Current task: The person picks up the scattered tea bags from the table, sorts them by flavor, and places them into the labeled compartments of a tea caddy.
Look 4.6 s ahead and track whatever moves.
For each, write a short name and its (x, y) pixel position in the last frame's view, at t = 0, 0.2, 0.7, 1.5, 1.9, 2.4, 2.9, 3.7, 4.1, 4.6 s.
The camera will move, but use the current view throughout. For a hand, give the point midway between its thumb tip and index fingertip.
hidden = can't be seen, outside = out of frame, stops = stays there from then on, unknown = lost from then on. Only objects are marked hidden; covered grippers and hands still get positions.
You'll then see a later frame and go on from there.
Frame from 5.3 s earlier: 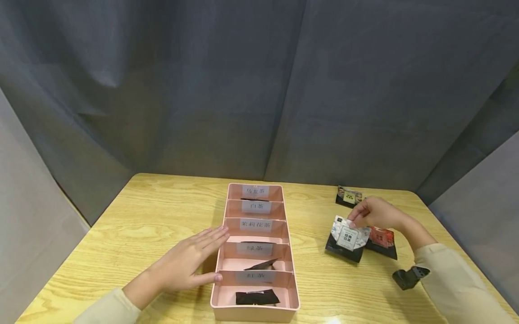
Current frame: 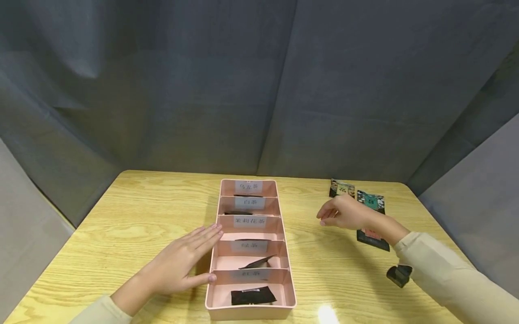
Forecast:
red and black tea bag: (372, 238) (372, 238) (371, 234) (372, 233) (372, 233) (368, 236) (358, 238) (345, 239) (337, 235) hidden
right hand: (325, 220) (338, 224) (366, 227) (372, 225) (372, 225) (369, 226) (361, 226) (353, 224) (346, 222) unknown

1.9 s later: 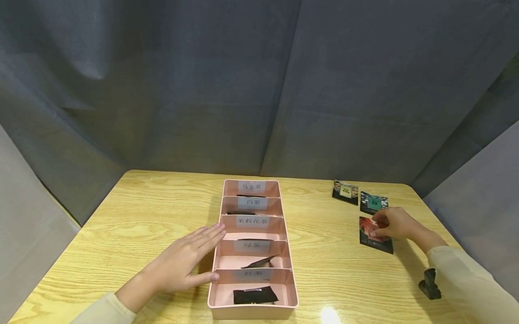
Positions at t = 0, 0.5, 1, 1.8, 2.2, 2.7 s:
red and black tea bag: (375, 235) (371, 238) (361, 239) (348, 240) (340, 236) hidden
right hand: (376, 226) (373, 228) (364, 227) (356, 225) (349, 223) unknown

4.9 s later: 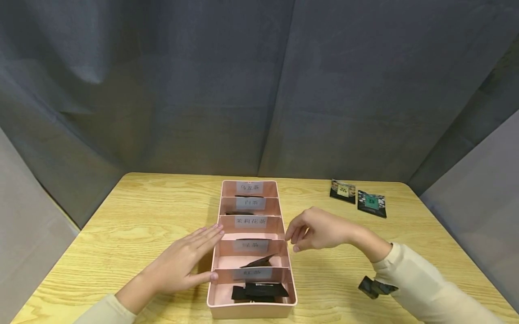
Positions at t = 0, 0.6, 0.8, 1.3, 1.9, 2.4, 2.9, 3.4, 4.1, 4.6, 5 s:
teal green and black tea bag: (371, 203) (371, 203) (368, 201) (361, 198) (367, 201) (367, 210) (370, 225) (371, 225) (368, 228) (359, 229) (350, 225)
right hand: (298, 244) (334, 212) (343, 207) (361, 205) (370, 204) (370, 214) (371, 223) (375, 217) (373, 219) (363, 217) (356, 212)

